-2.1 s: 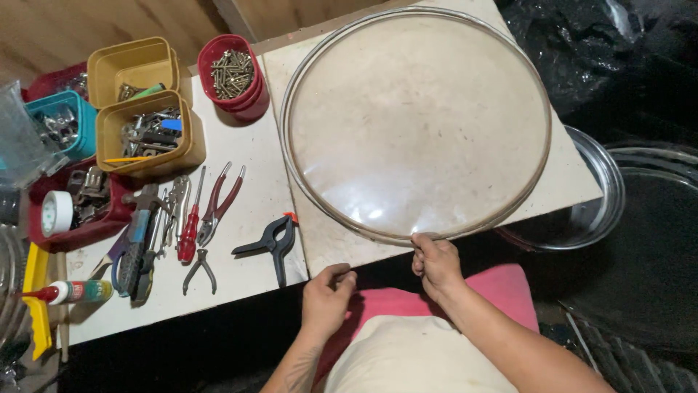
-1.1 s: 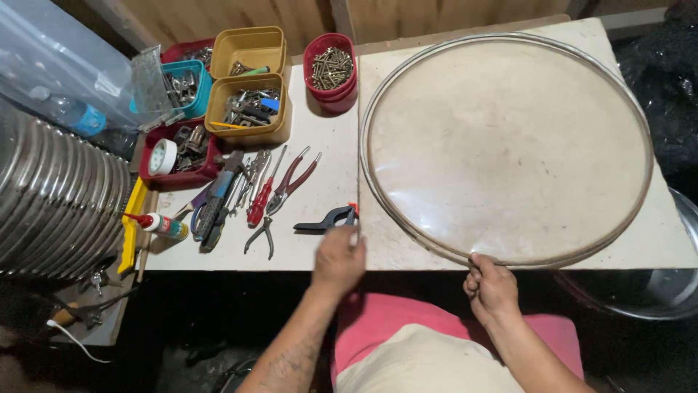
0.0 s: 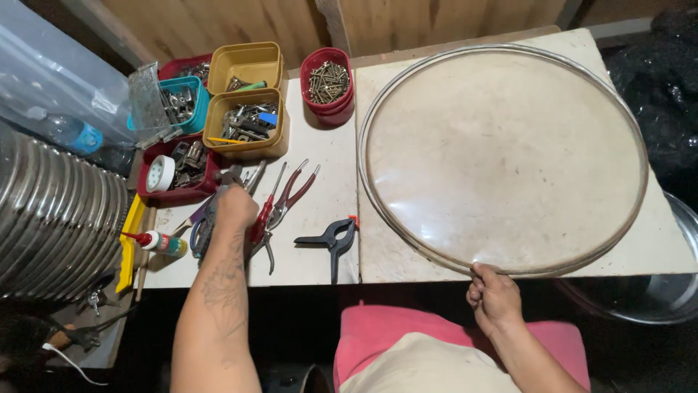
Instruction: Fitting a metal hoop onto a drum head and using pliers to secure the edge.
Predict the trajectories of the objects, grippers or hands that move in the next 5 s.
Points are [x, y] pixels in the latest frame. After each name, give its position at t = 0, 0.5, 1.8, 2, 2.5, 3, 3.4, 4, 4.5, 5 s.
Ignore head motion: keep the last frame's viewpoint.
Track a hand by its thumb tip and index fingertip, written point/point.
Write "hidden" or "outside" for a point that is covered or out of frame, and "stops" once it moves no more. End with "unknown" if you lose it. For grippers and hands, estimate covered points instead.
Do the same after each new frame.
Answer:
silver locking pliers: [252, 181] [328, 250] [346, 256] [346, 258] [340, 246] [339, 245] [339, 243] [337, 244] [337, 241] [344, 236]
left hand: [246, 206]/[244, 201] [310, 266]/[309, 265] [337, 299]/[336, 267] [324, 284]/[328, 260] [321, 286]/[320, 262] [316, 282]/[309, 264] [318, 279]/[309, 268] [313, 278]/[307, 274] [302, 267]/[303, 263] [347, 269]/[328, 248]

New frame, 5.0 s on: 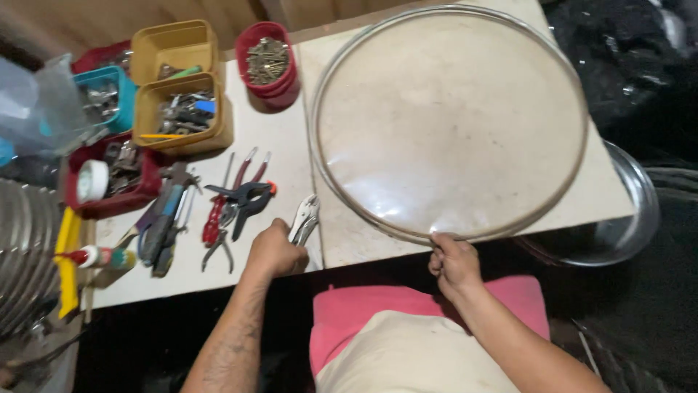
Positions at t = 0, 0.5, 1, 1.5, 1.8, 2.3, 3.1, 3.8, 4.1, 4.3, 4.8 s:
silver locking pliers: [303, 223] [321, 243] [389, 267] [412, 265] [413, 265] [414, 264] [414, 269] [426, 256] [424, 250] [427, 247] [424, 259]
left hand: [308, 256]/[288, 237] [332, 279]/[338, 258] [382, 301]/[404, 256] [408, 302]/[418, 242] [411, 299]/[419, 243] [415, 297]/[422, 245] [416, 293]/[416, 248] [432, 277]/[420, 258] [431, 268]/[418, 256] [430, 254]/[415, 266] [245, 227]/[237, 208]
right hand: [432, 233]/[438, 249] [432, 231]/[440, 245] [428, 230]/[436, 242] [426, 229]/[434, 243] [426, 229]/[434, 243] [426, 230]/[432, 243] [457, 259]/[444, 260] [409, 321]/[398, 322] [411, 319]/[401, 321] [408, 316]/[408, 319] [405, 326]/[410, 320]

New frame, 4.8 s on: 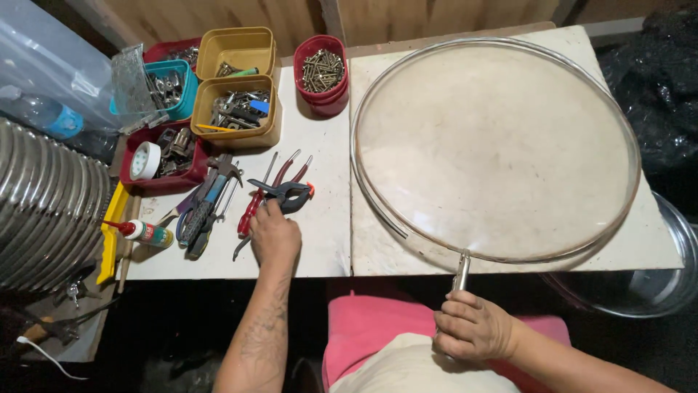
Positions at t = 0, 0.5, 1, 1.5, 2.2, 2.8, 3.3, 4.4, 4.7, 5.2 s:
clear drum head with metal hoop: [495, 150] [494, 146] [499, 144] [502, 142] [499, 139] [498, 140] [502, 140] stops
silver locking pliers: [461, 279] [454, 275] [454, 268] [453, 265] [447, 262] [452, 264] [460, 260] stops
black spring clamp with orange tips: [288, 195] [251, 183] stops
red-handled slip-joint pliers: [287, 176] [287, 176] [287, 176] [287, 176] [287, 176] [287, 176] [287, 181] [301, 210] [346, 233] [421, 265]
left hand: [282, 223]/[277, 204] [260, 206]/[252, 197] [438, 338]/[416, 334] [441, 332]/[419, 337] [418, 314]/[421, 337] [398, 306]/[392, 312] [282, 209]/[280, 187] [308, 240]/[288, 231] [338, 250]/[341, 258] [405, 309]/[416, 304]
right hand: [435, 344]/[441, 339] [427, 341]/[434, 330] [429, 329]/[428, 322] [429, 315]/[421, 314] [424, 304]/[419, 304] [423, 310]/[424, 309] [430, 321]/[433, 310] [435, 313]/[435, 313] [435, 308]/[434, 312] [430, 312]/[433, 315]

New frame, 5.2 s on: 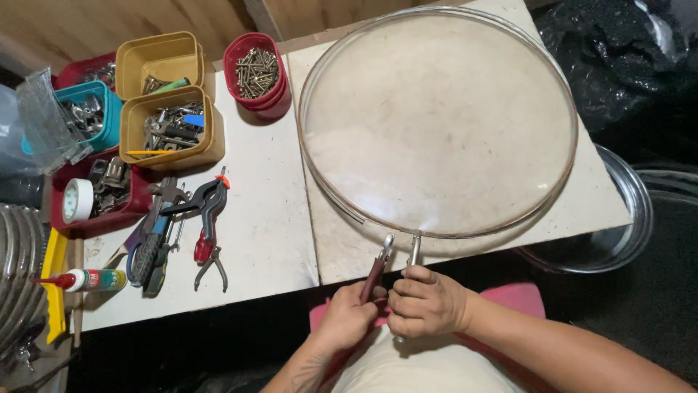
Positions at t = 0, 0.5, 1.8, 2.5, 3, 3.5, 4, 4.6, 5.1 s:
clear drum head with metal hoop: [437, 122] [437, 125] [438, 128] [435, 133] [435, 135] [434, 137] [439, 131] [440, 129] [441, 135]
silver locking pliers: [413, 258] [414, 262] [413, 266] [415, 273] [416, 275] [415, 277] [414, 266] [415, 266] [419, 275]
red-handled slip-joint pliers: [377, 269] [385, 270] [385, 271] [388, 273] [387, 275] [386, 276] [384, 272] [392, 273] [397, 278]
left hand: [373, 310]/[384, 303] [380, 302]/[394, 281] [377, 305]/[381, 307] [381, 303]/[395, 287] [380, 302]/[395, 286] [382, 301]/[390, 296] [378, 301]/[388, 290] [392, 300]/[400, 280] [392, 304]/[406, 278]
right hand: [390, 317]/[395, 318] [392, 322]/[394, 324] [393, 332]/[394, 328] [394, 349]/[397, 344] [395, 358]/[398, 349] [395, 358]/[398, 354] [391, 343]/[394, 332] [394, 340]/[396, 330] [398, 355]/[401, 349]

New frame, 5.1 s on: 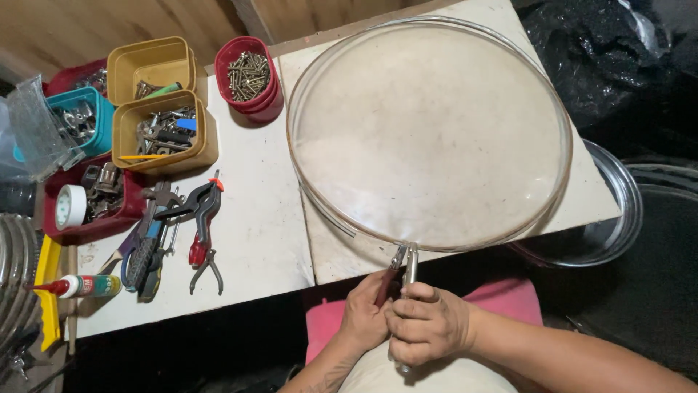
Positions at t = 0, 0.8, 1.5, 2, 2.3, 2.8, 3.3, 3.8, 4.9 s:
silver locking pliers: [411, 272] [412, 275] [405, 270] [404, 270] [403, 269] [399, 259] [392, 261] [390, 267] [382, 267]
red-handled slip-joint pliers: [389, 275] [388, 276] [384, 279] [379, 277] [374, 274] [322, 261] [312, 254] stops
left hand: [386, 302]/[399, 276] [385, 299]/[397, 283] [375, 314]/[376, 315] [370, 312]/[377, 310] [365, 307]/[366, 312] [315, 289]/[313, 280] [399, 307]/[392, 284] [398, 305]/[397, 284] [381, 308]/[384, 283]
right hand: [391, 351]/[395, 345] [391, 361]/[394, 354] [388, 354]/[387, 339] [387, 337]/[389, 335] [386, 339]/[387, 333] [378, 310]/[382, 310] [381, 293]/[373, 296] [396, 311]/[397, 280] [452, 223]/[450, 231]

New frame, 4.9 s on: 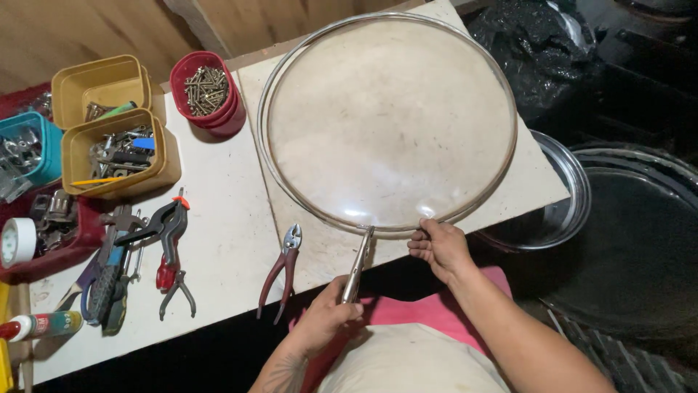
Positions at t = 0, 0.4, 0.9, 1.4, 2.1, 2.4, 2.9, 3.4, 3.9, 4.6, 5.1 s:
silver locking pliers: [358, 269] [363, 272] [371, 276] [386, 278] [387, 276] [382, 269] [386, 274] stops
left hand: [359, 310]/[361, 285] [371, 319]/[373, 293] [376, 335]/[376, 269] [384, 329]/[375, 270] [388, 328]/[387, 264] [384, 319]/[387, 262] [383, 325]/[376, 257] [381, 322]/[377, 259] stops

